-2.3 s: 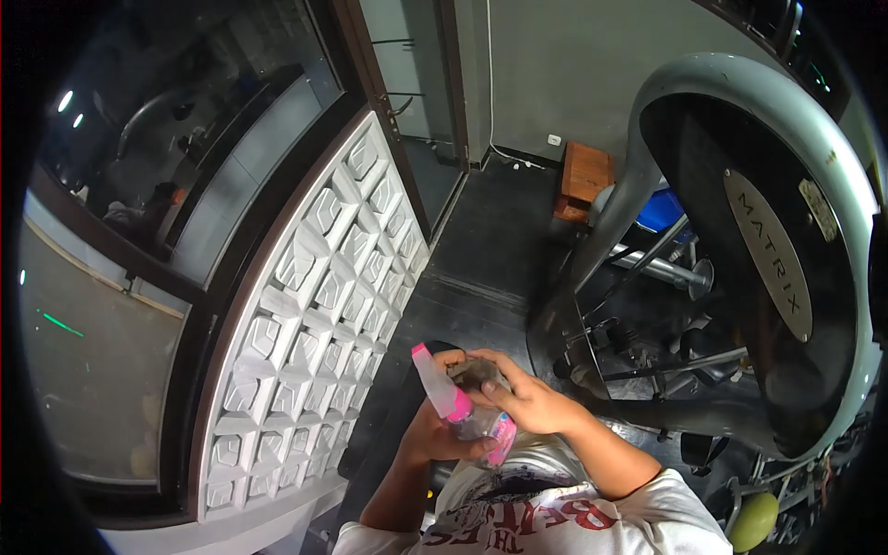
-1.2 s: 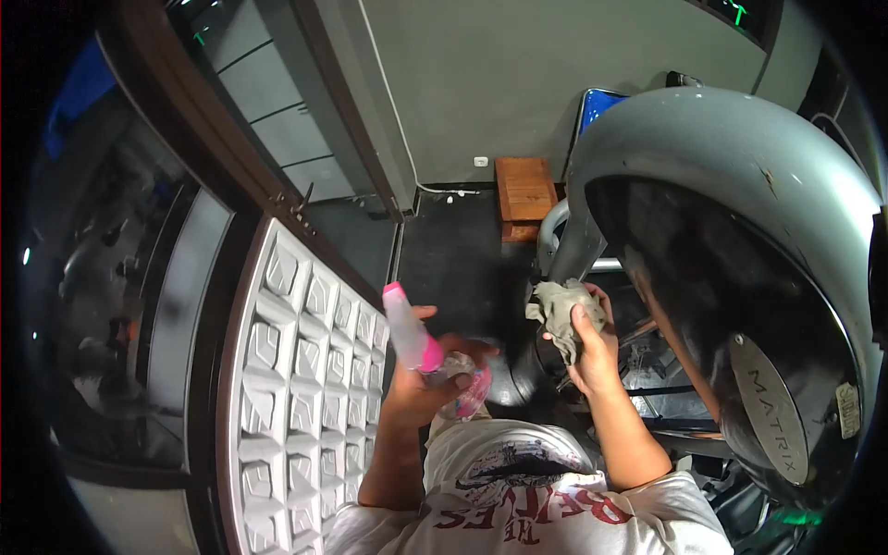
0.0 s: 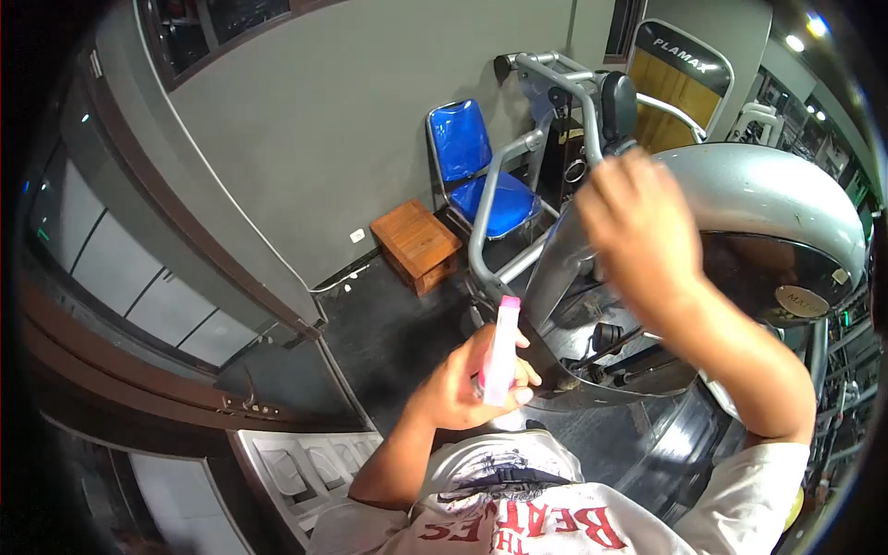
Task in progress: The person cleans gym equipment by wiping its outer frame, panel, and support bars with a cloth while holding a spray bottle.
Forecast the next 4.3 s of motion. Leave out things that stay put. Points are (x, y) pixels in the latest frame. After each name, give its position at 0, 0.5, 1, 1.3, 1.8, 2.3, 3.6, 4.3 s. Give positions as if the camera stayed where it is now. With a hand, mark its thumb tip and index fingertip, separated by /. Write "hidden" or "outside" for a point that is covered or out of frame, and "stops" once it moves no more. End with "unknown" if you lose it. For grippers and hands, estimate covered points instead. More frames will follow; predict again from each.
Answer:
clear spray bottle with pink nozzle: (498, 366) (561, 324) (525, 310) (466, 317) (449, 361) (394, 373) (404, 349) (432, 357)
gray cleaning cloth: (619, 164) (731, 164) (682, 181) (571, 235) (624, 233) (771, 135) (789, 134) (691, 159)
left hand: (525, 396)/(521, 344) (584, 360)/(597, 298) (553, 342)/(580, 279) (498, 361)/(514, 289) (470, 398)/(480, 337) (426, 396)/(422, 350) (435, 356)/(437, 334) (464, 370)/(468, 342)
right hand: (608, 221)/(597, 192) (737, 200)/(743, 128) (688, 209)/(688, 154) (570, 270)/(565, 243) (563, 219)/(567, 203) (765, 140)/(776, 115) (776, 140)/(794, 116) (692, 181)/(694, 139)

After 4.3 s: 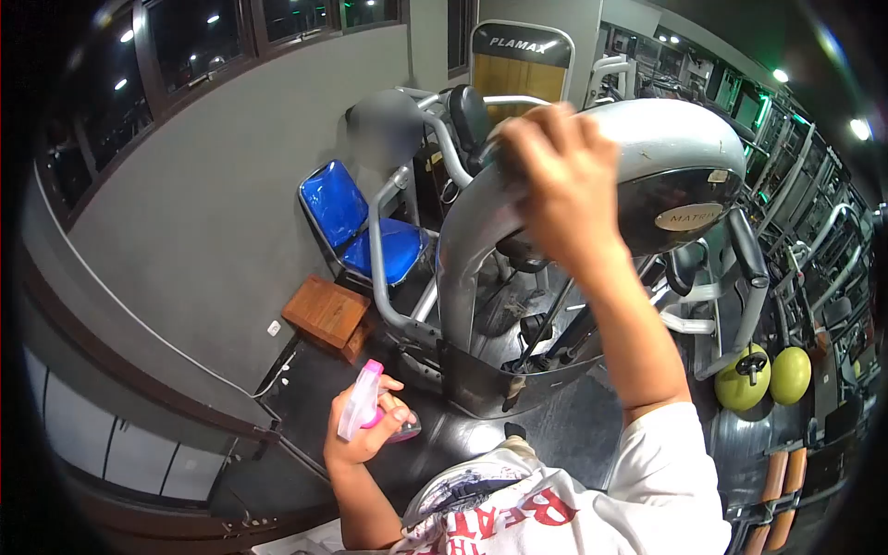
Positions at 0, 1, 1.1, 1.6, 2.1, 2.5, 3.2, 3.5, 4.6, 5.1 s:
clear spray bottle with pink nozzle: (372, 411) (345, 433) (331, 439) (329, 435) (305, 460) (317, 471) (354, 425) (334, 452) (365, 433) (366, 449)
gray cleaning cloth: (516, 155) (497, 161) (495, 161) (458, 190) (495, 137) (413, 250) (452, 187) (523, 113) (610, 103) (442, 259)
left hand: (403, 410)/(396, 386) (374, 434)/(368, 408) (359, 436)/(350, 413) (360, 434)/(350, 416) (331, 457)/(318, 432) (343, 466)/(328, 441) (387, 430)/(376, 400) (363, 447)/(352, 426) (391, 437)/(381, 413) (395, 453)/(386, 431)
right hand: (525, 173)/(511, 139) (435, 261)/(435, 250) (515, 177)/(506, 159) (463, 188)/(463, 177) (492, 127)/(501, 119) (419, 266)/(419, 255) (471, 184)/(461, 173) (515, 124)/(523, 112) (617, 104)/(611, 70) (417, 282)/(423, 272)

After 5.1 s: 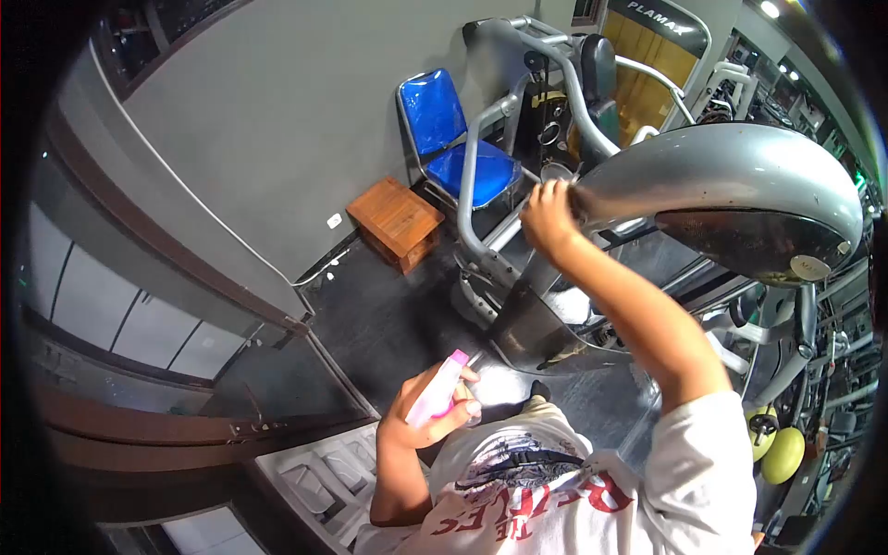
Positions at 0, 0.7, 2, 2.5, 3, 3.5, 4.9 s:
clear spray bottle with pink nozzle: (441, 394) (419, 361) (428, 373) (415, 387) (419, 425) (396, 428) (419, 384)
gray cleaning cloth: (569, 203) (787, 120) (654, 168) (683, 99) hidden hidden (813, 229)
left hand: (475, 406)/(472, 378) (451, 368)/(450, 352) (462, 383)/(459, 355) (446, 391)/(442, 373) (455, 432)/(446, 404) (428, 428)/(418, 405) (449, 387)/(446, 365)
right hand: (535, 217)/(543, 209) (775, 112)/(786, 90) (665, 177)/(662, 161) (695, 97)/(697, 96) (536, 193)/(547, 188) (523, 261)/(527, 253) (803, 216)/(832, 223)

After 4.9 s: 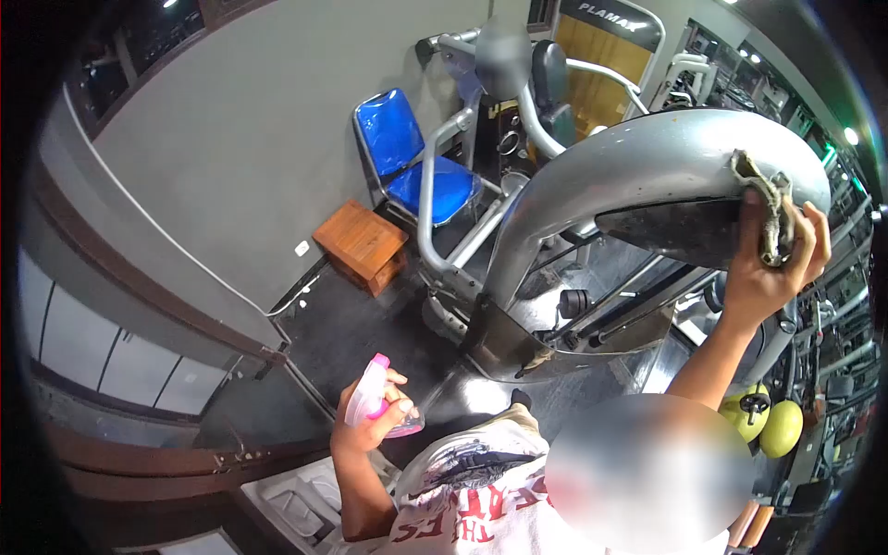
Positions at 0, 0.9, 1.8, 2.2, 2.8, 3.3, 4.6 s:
clear spray bottle with pink nozzle: (377, 404) (432, 365) (449, 368) (434, 374) (400, 384) (414, 387) (429, 393)
gray cleaning cloth: (766, 208) (769, 237) (798, 198) (742, 225) (707, 233) (719, 233) (650, 241)
left hand: (406, 405)/(402, 384) (465, 376)/(463, 351) (487, 386)/(487, 355) (469, 387)/(466, 363) (436, 393)/(433, 369) (448, 394)/(447, 371) (464, 410)/(462, 384)
right hand: (753, 197)/(787, 198) (757, 228)/(772, 217) (784, 197)/(801, 180) (730, 220)/(745, 197) (690, 245)/(702, 218) (707, 234)/(724, 219) (648, 262)/(649, 247)

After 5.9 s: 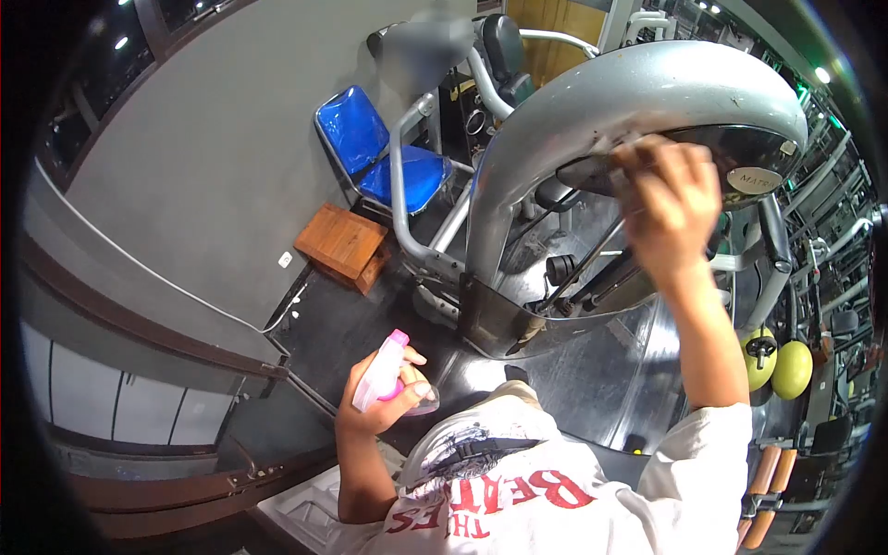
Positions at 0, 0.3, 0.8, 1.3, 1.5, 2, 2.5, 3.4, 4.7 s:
clear spray bottle with pink nozzle: (390, 382) (376, 382) (378, 398) (377, 403) (374, 406) (392, 398) (443, 401) (542, 395) (555, 427)
gray cleaning cloth: (624, 161) (587, 186) (594, 223) (520, 225) (504, 243) (512, 227) (516, 240) (527, 216) (537, 213)
left hand: (423, 385)/(419, 367) (411, 383)/(407, 361) (411, 399)/(407, 396) (410, 405)/(401, 382) (403, 405)/(395, 383) (423, 397)/(413, 376) (472, 392)/(455, 374) (566, 380)/(549, 375) (578, 407)/(556, 401)
right hand: (627, 178)/(624, 159) (582, 209)/(584, 199) (582, 218)/(592, 200) (510, 210)/(518, 206) (497, 236)/(501, 232) (520, 204)/(522, 202) (507, 230)/(511, 225) (520, 208)/(520, 202) (534, 179)/(534, 172)

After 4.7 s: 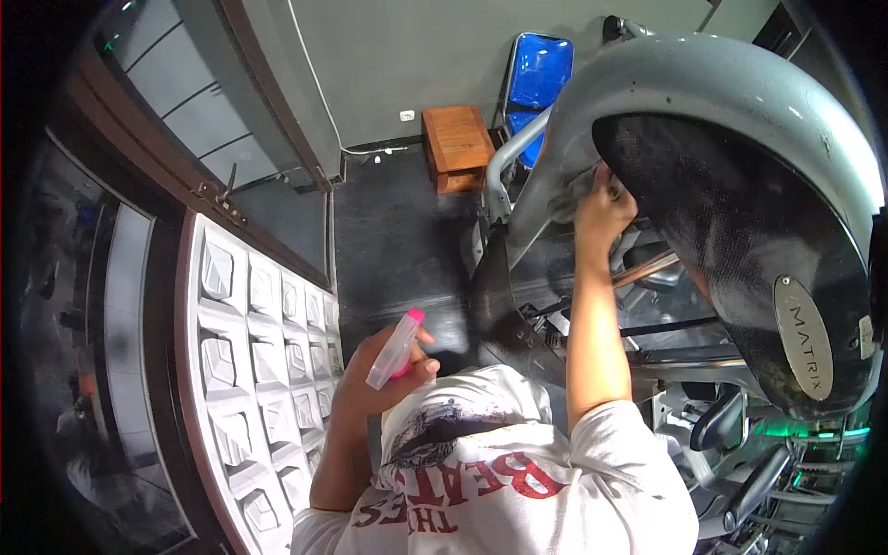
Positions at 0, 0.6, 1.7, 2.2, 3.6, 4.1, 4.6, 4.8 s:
clear spray bottle with pink nozzle: (398, 357) (415, 345) (409, 336) (409, 344) (403, 343) (378, 351) (361, 354) (369, 351)
left hand: (433, 367)/(425, 341) (452, 357)/(446, 332) (445, 353)/(441, 326) (445, 357)/(442, 330) (436, 358)/(432, 332) (414, 360)/(408, 335) (398, 362)/(390, 336) (402, 361)/(396, 339)
right hand: (602, 165)/(608, 162) (595, 178)/(597, 173) (602, 166)/(606, 168) (583, 187)/(582, 188) (601, 167)/(603, 166) (569, 168)/(570, 169) (606, 164)/(611, 159) (570, 182)/(568, 183)

